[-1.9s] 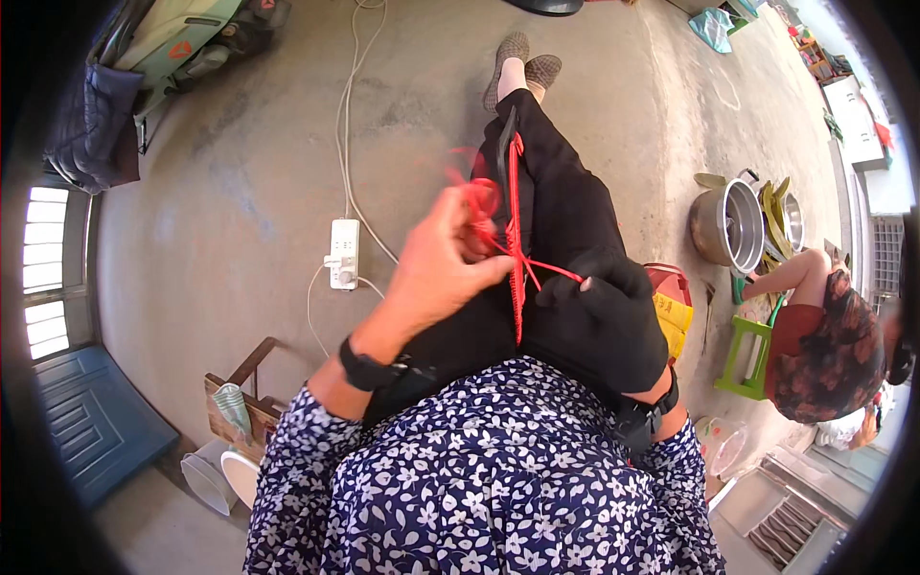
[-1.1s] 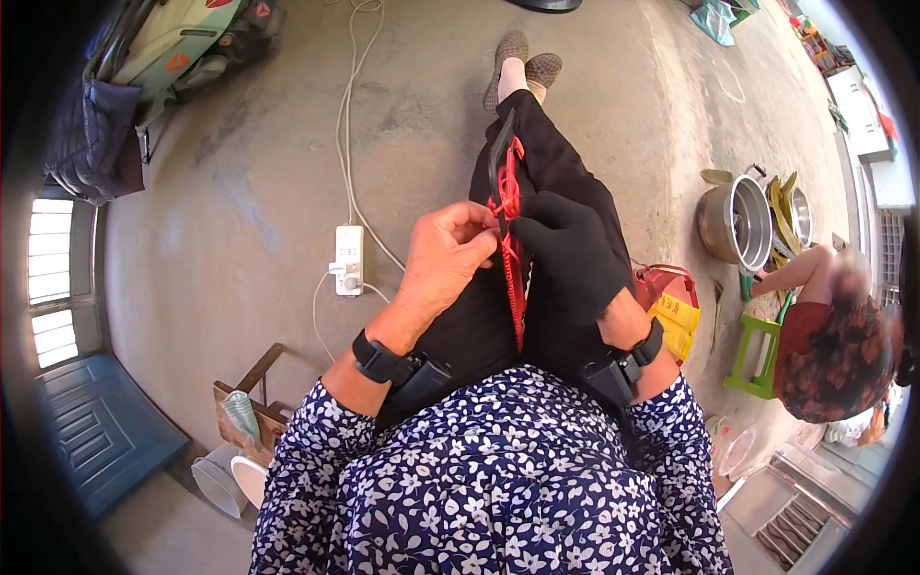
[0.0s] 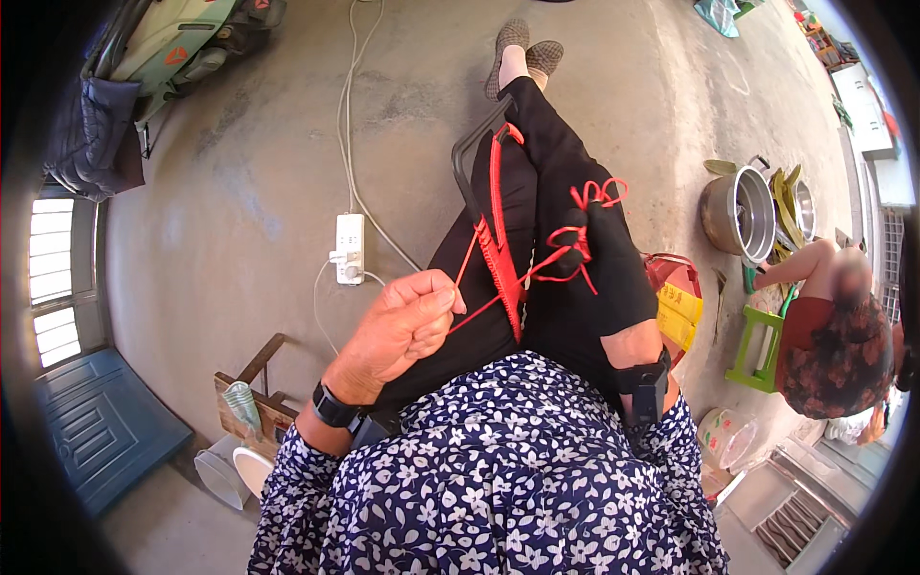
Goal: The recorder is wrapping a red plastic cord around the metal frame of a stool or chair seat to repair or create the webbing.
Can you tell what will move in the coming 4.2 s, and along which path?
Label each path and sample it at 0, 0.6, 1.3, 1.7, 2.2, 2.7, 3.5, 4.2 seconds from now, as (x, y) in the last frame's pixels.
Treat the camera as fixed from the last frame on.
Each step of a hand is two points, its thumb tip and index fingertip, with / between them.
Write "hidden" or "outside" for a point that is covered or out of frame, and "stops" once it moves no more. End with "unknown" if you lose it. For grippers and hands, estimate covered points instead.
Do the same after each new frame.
red plastic cord: (578, 230) (503, 170) (320, 388) (453, 208) (433, 159) (505, 179) (550, 224) (604, 229)
black metal frame partly wrapped in red cord: (494, 233) (507, 229) (498, 174) (504, 230) stops
left hand: (445, 289)/(452, 310) (486, 201)/(493, 186) (277, 348)/(311, 328) (482, 238)/(473, 213) (431, 178)/(436, 165) (491, 213)/(498, 208) (415, 230)/(455, 233) (434, 277)/(442, 304)
right hand: (585, 223)/(570, 213) (516, 188)/(513, 178) (472, 265)/(464, 237) (553, 289)/(539, 290) (589, 176)/(588, 147) (519, 210)/(512, 205) (557, 220)/(544, 224) (615, 234)/(607, 213)

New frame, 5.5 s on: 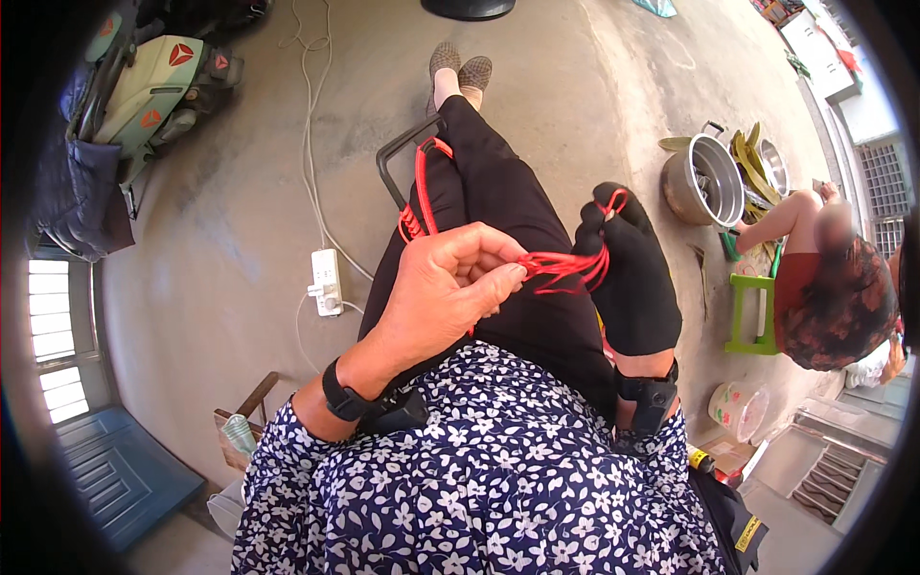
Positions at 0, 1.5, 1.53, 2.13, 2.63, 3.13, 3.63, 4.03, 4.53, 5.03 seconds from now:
red plastic cord: (563, 264) (534, 249) (535, 249) (534, 254) (728, 160) (418, 179) (335, 195) (223, 347) (410, 245) (338, 171)
black metal frame partly wrapped in red cord: (415, 216) (415, 216) (415, 216) (415, 216) (415, 216) (425, 220) (425, 221) (401, 167) (427, 218) (422, 221)
left hand: (516, 269)/(519, 259) (505, 268)/(505, 266) (503, 268)/(503, 265) (442, 219)/(446, 198) (529, 265)/(513, 188) (406, 206)/(413, 180) (308, 191)/(317, 182) (135, 305)/(168, 326) (426, 231)/(411, 217) (307, 169)/(329, 169)
right hand: (609, 220)/(602, 191) (538, 252)/(540, 225) (538, 252)/(541, 222) (569, 243)/(568, 208) (778, 165)/(782, 127) (432, 177)/(429, 151) (470, 183)/(477, 151) (381, 256)/(353, 221) (455, 281)/(439, 274) (485, 139)/(487, 118)

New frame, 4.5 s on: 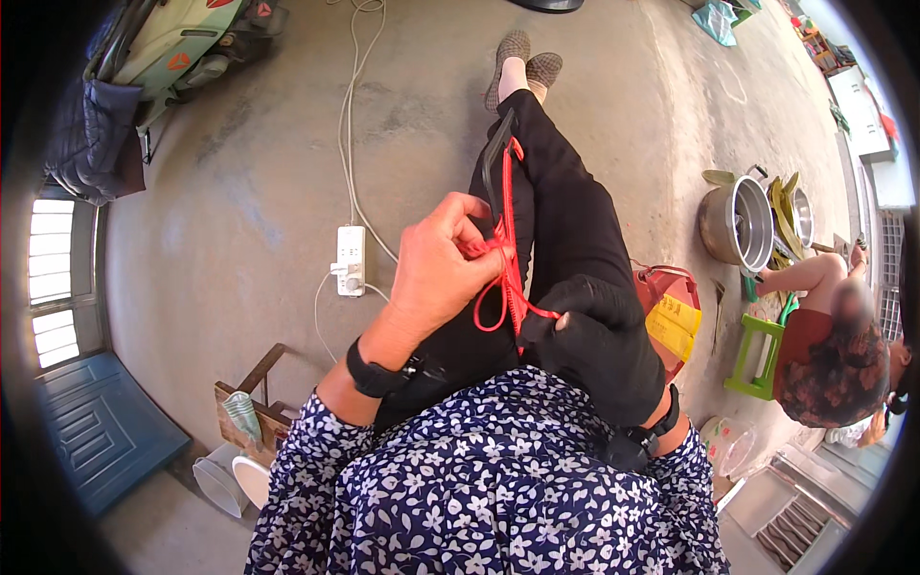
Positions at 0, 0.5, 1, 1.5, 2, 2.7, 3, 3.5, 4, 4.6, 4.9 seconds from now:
red plastic cord: (492, 270) (408, 162) (560, 174) (598, 261) (531, 297) (497, 289) (496, 292) (586, 276) (670, 252) (474, 220) (459, 233)
black metal frame partly wrapped in red cord: (506, 237) (503, 242) (503, 242) (503, 242) (502, 242) (488, 243) (483, 246) (502, 247) (502, 247) (498, 248) (492, 245)
left hand: (500, 249)/(485, 230) (373, 154)/(396, 157) (411, 179)/(441, 185) (383, 246)/(425, 257) (357, 347)/(372, 352) (467, 227)/(477, 218) (462, 243)/(472, 237) (417, 270)/(421, 264) (395, 314)/(421, 312) (475, 220)/(484, 215) (407, 211)/(426, 208)
right hand: (553, 332)/(535, 319) (591, 170)/(597, 147) (561, 195)/(556, 184) (611, 275)/(595, 267) (498, 261)/(509, 257) (507, 296)/(510, 299) (506, 298)/(510, 300) (584, 256)/(586, 264) (681, 202)/(675, 204) (515, 230)/(507, 207) (586, 271)/(572, 228)

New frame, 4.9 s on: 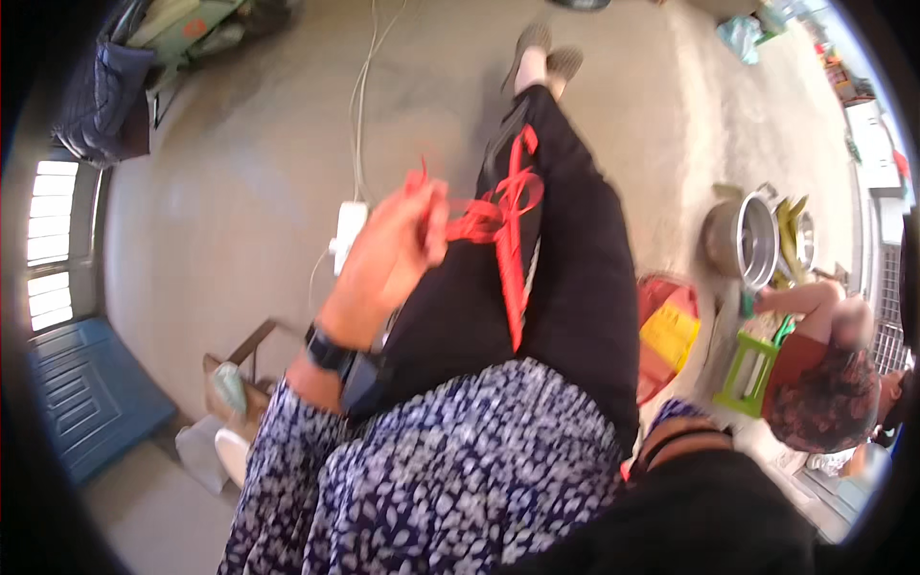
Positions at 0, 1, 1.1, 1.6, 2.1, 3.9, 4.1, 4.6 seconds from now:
red plastic cord: (467, 218) (349, 349) (269, 402) (289, 251) (499, 242) (521, 268) (519, 271) (532, 198)
left hand: (416, 191)/(435, 190) (327, 342)/(332, 367) (233, 413)/(259, 423) (271, 247)/(289, 219) (487, 243)/(478, 207) (376, 310)/(395, 314) (382, 332)/(390, 345) (470, 184)/(489, 171)
right hand: (598, 270)/(588, 224) (571, 279)/(570, 234) (551, 271)/(555, 218) (615, 257)/(597, 269) (617, 325)/(607, 301) (521, 223)/(518, 228) (510, 232)/(509, 241) (558, 192)/(553, 180)

